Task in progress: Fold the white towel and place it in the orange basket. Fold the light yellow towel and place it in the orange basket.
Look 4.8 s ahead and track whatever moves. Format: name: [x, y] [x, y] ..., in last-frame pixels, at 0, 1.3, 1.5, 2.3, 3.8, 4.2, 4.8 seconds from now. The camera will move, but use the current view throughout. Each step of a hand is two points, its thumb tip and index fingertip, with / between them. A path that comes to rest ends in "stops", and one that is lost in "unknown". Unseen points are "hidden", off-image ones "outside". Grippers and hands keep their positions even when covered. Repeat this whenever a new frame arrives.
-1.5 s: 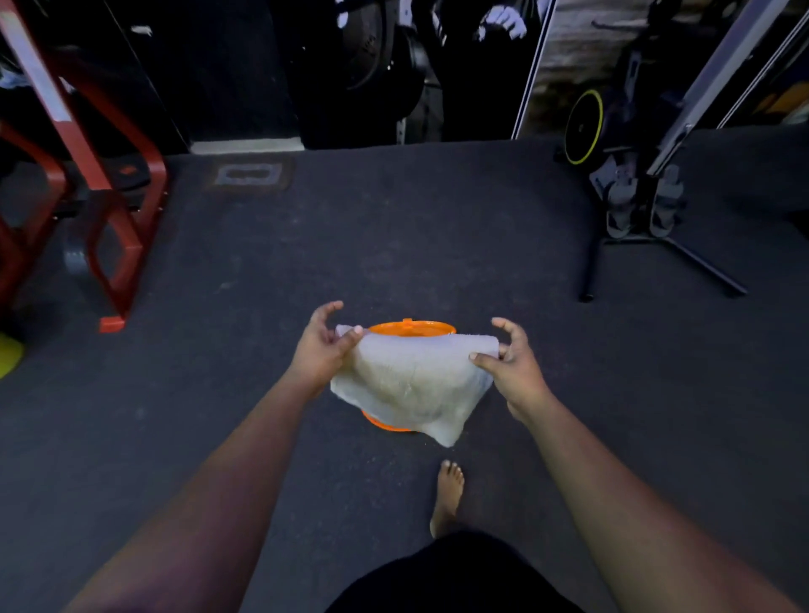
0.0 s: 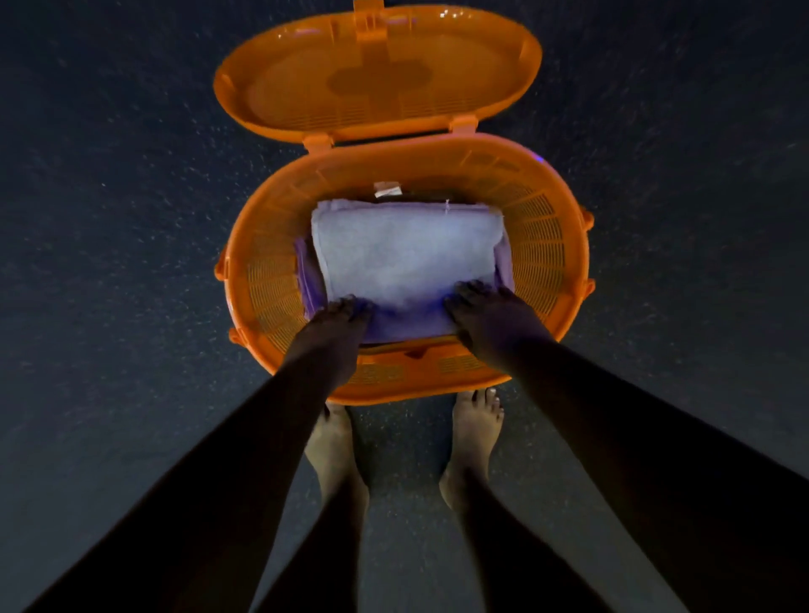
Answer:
left hand: [355, 330]/[365, 297] [398, 273]/[360, 220] [426, 330]/[370, 241] unknown
right hand: [455, 317]/[455, 306] [434, 259]/[455, 214] [482, 317]/[521, 258] unknown

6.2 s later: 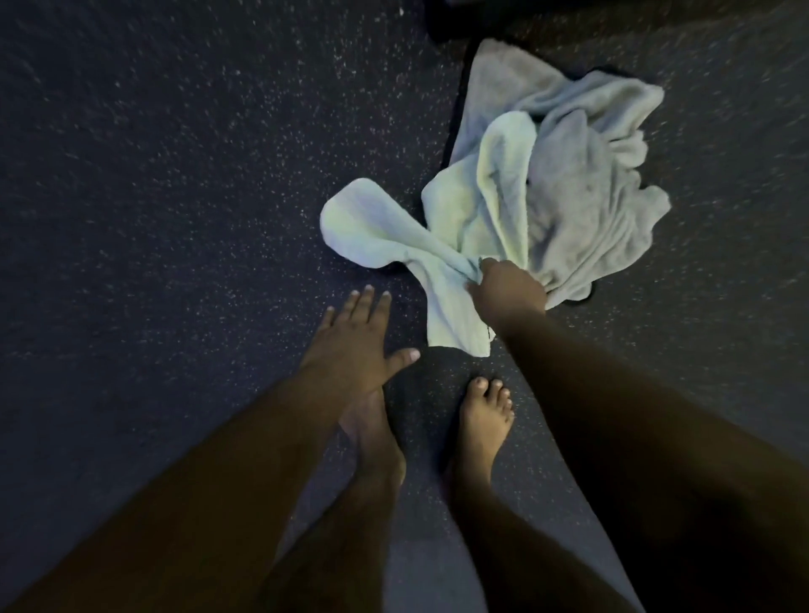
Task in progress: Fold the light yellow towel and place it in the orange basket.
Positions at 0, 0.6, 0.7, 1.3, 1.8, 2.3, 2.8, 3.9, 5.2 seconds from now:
light yellow towel: [449, 240] [467, 408] hidden hidden hidden hidden outside outside outside
left hand: [414, 347]/[381, 286] outside unknown
right hand: [475, 283]/[482, 276] outside unknown

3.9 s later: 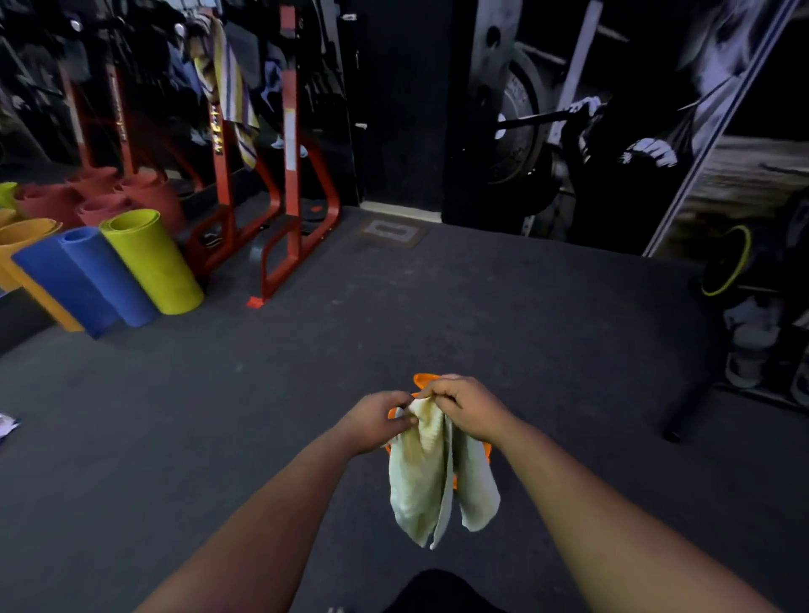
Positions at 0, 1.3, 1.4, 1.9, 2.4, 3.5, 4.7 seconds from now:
light yellow towel: [436, 470] [376, 404] [359, 401] [382, 396] [403, 404] [361, 414] [391, 376]
left hand: [416, 422]/[416, 407] [402, 355]/[407, 329] [396, 361]/[394, 347] [358, 354]/[355, 354] [352, 333]/[348, 341] [379, 339]/[385, 334] [353, 309]/[362, 307]
right hand: [440, 398]/[420, 395] [417, 356]/[413, 362] [423, 354]/[419, 362] [443, 345]/[448, 354] [470, 347]/[481, 361] [382, 337]/[380, 336] [436, 326]/[446, 326]

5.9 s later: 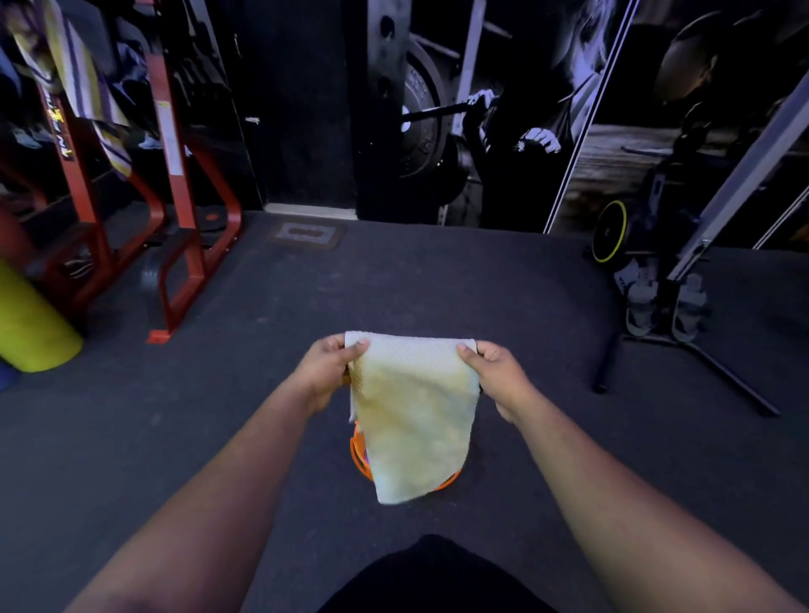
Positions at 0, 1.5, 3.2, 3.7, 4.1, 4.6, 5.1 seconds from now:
light yellow towel: [413, 411] [379, 369] [408, 399] [419, 407] [408, 422] stops
left hand: [367, 346]/[375, 352] [345, 317]/[346, 294] [373, 403]/[380, 394] unknown
right hand: [459, 347]/[451, 357] [444, 338]/[446, 312] [442, 405]/[437, 396] [431, 417]/[433, 421] [424, 441]/[418, 442] [413, 443]/[422, 432] [414, 446]/[423, 435]

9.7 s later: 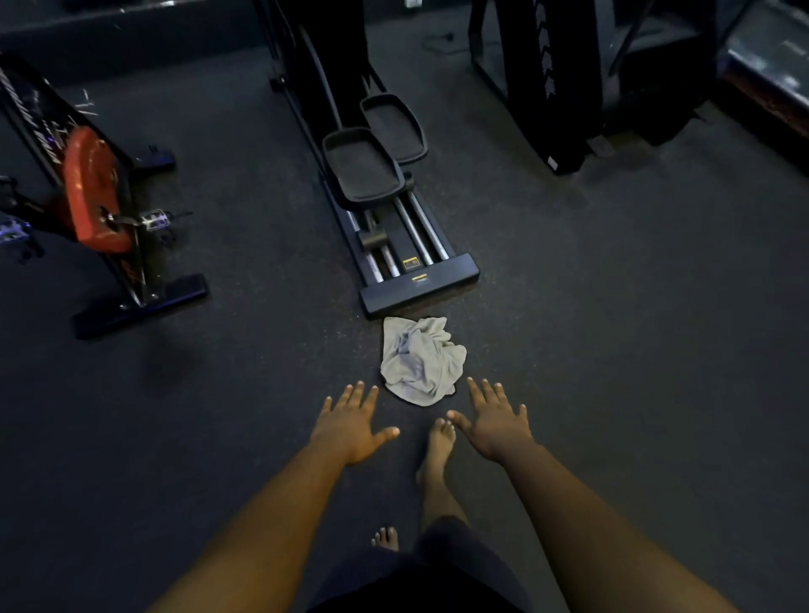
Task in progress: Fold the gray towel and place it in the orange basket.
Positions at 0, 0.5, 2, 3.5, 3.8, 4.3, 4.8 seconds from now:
gray towel with dark trim: [421, 360] [421, 360] [392, 342] outside outside hidden hidden
left hand: [398, 422]/[373, 379] [411, 368]/[392, 352] [375, 354]/[326, 347] unknown
right hand: [449, 408]/[472, 376] [435, 356]/[448, 344] [401, 313]/[407, 318] outside unknown

